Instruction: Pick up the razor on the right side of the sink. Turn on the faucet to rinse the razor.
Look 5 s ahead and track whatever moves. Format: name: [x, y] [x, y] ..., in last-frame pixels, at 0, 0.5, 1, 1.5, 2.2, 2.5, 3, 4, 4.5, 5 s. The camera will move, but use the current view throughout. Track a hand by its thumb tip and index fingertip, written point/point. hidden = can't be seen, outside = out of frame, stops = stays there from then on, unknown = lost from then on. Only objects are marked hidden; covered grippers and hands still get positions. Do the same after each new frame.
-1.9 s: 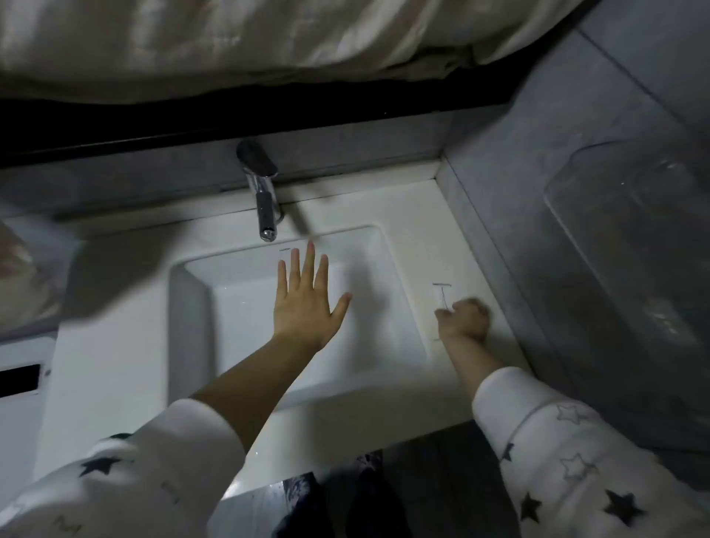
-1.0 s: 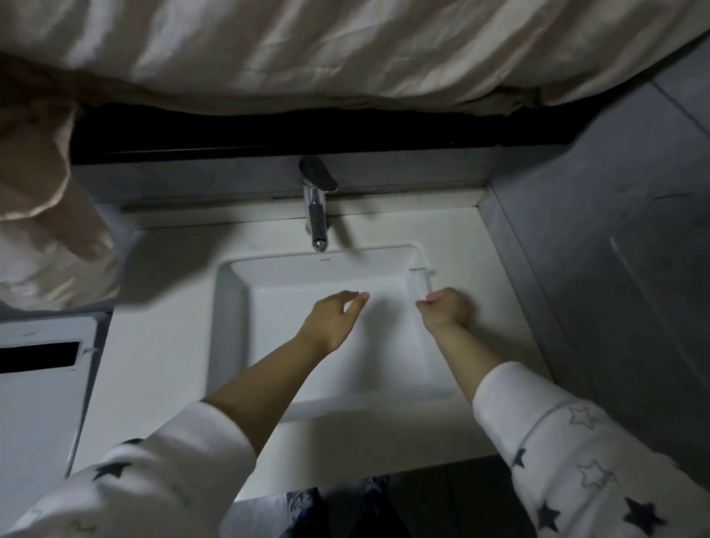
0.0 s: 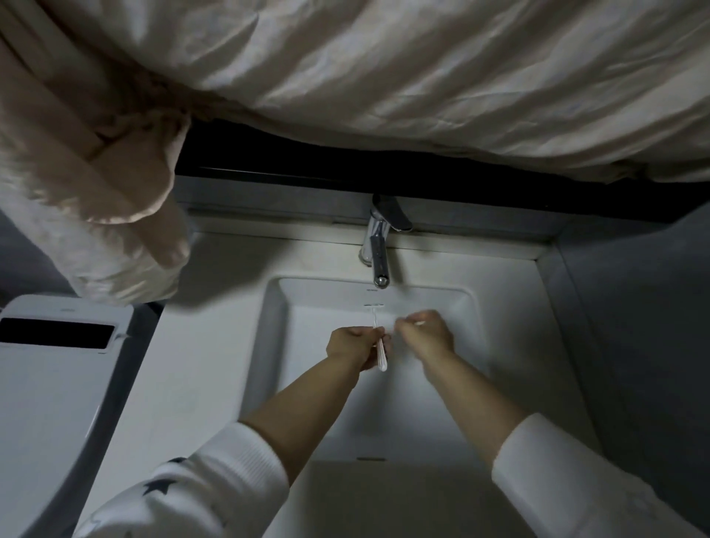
white disposable razor: [378, 337] [382, 327] [383, 315] [382, 316] [378, 328] [380, 333] [370, 325] [371, 315] stops
left hand: [385, 333]/[388, 341] [391, 323]/[391, 326] [390, 310]/[393, 316] [390, 310]/[391, 315] [386, 325]/[387, 328] [388, 329]/[391, 332] [378, 328]/[381, 330] [376, 311]/[375, 315] stops
right hand: [396, 322]/[400, 322] [391, 213]/[388, 234] [394, 210]/[390, 234] [393, 210]/[389, 234] [389, 215]/[390, 219] [429, 242]/[407, 260] [374, 329]/[368, 328] [384, 291]/[382, 295] [376, 294]/[376, 299] [373, 299]/[375, 304]

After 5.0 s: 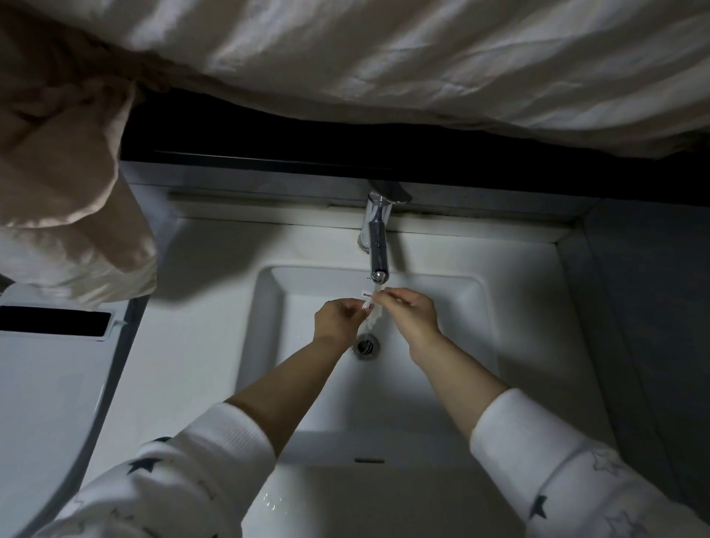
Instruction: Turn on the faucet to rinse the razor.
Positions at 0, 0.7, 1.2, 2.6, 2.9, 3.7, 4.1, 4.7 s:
white disposable razor: [366, 307] [370, 310] [370, 311] [361, 297] [365, 293] [367, 291] [371, 302] [368, 305]
left hand: [371, 303]/[369, 310] [366, 314]/[376, 317] [364, 314]/[372, 319] [349, 303]/[357, 302] [353, 294]/[366, 285] [359, 296]/[370, 293] [360, 309]/[373, 305] [361, 311]/[374, 306]
right hand: [371, 294]/[373, 298] [384, 290]/[381, 298] [390, 294]/[384, 304] [372, 296]/[373, 294] [380, 295]/[378, 294] [382, 286]/[382, 290] [377, 291]/[382, 299] [384, 298]/[378, 297]

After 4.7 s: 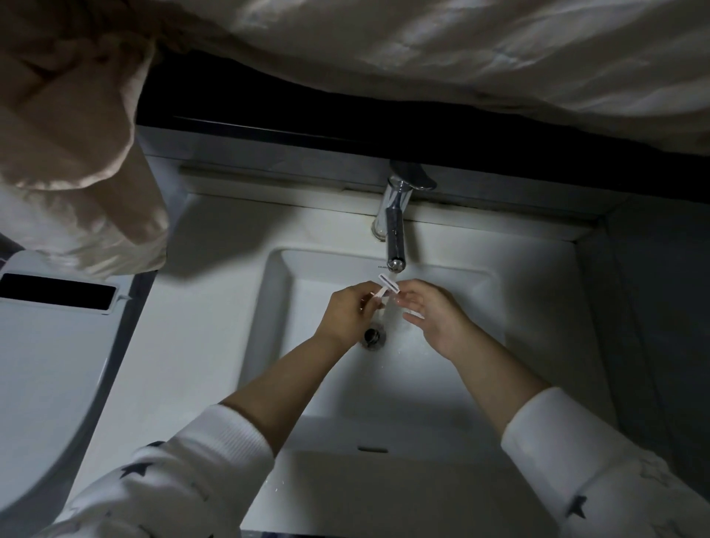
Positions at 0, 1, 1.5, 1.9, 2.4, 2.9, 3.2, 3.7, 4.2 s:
white disposable razor: [380, 294] [392, 310] [389, 303] [394, 297] [385, 293] [387, 288] [387, 300] [382, 316] [382, 316]
left hand: [374, 300]/[387, 295] [392, 299]/[405, 305] [387, 299]/[407, 295] [392, 305]/[404, 301] [386, 297]/[396, 290] [388, 292]/[394, 287] [393, 292]/[403, 288] [386, 309]/[394, 303] [385, 314]/[393, 305]
right hand: [399, 287]/[392, 286] [405, 277]/[401, 284] [408, 277]/[400, 271] [411, 282]/[403, 278] [402, 277]/[398, 274] [413, 283]/[403, 276] [420, 271]/[411, 253] [440, 227]/[430, 177] [439, 234]/[428, 195]

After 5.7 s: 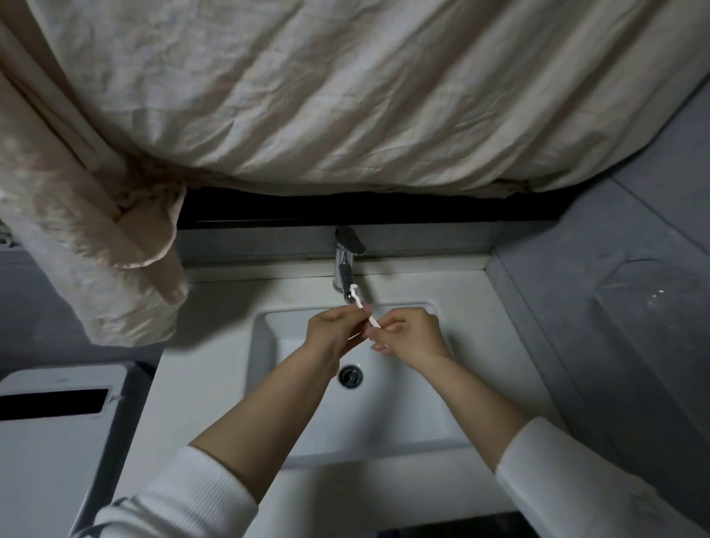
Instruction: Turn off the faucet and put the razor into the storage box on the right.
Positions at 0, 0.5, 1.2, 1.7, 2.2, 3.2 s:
white disposable razor: [364, 310] [420, 289] outside [690, 347] [690, 338] [691, 347]
left hand: [373, 310]/[370, 313] [429, 291]/[427, 292] outside [652, 307]/[665, 305] [641, 296]/[665, 299] [645, 272]/[655, 281]
right hand: [368, 332]/[376, 333] [432, 303]/[430, 300] outside [704, 366]/outside outside [693, 362]/[709, 375]

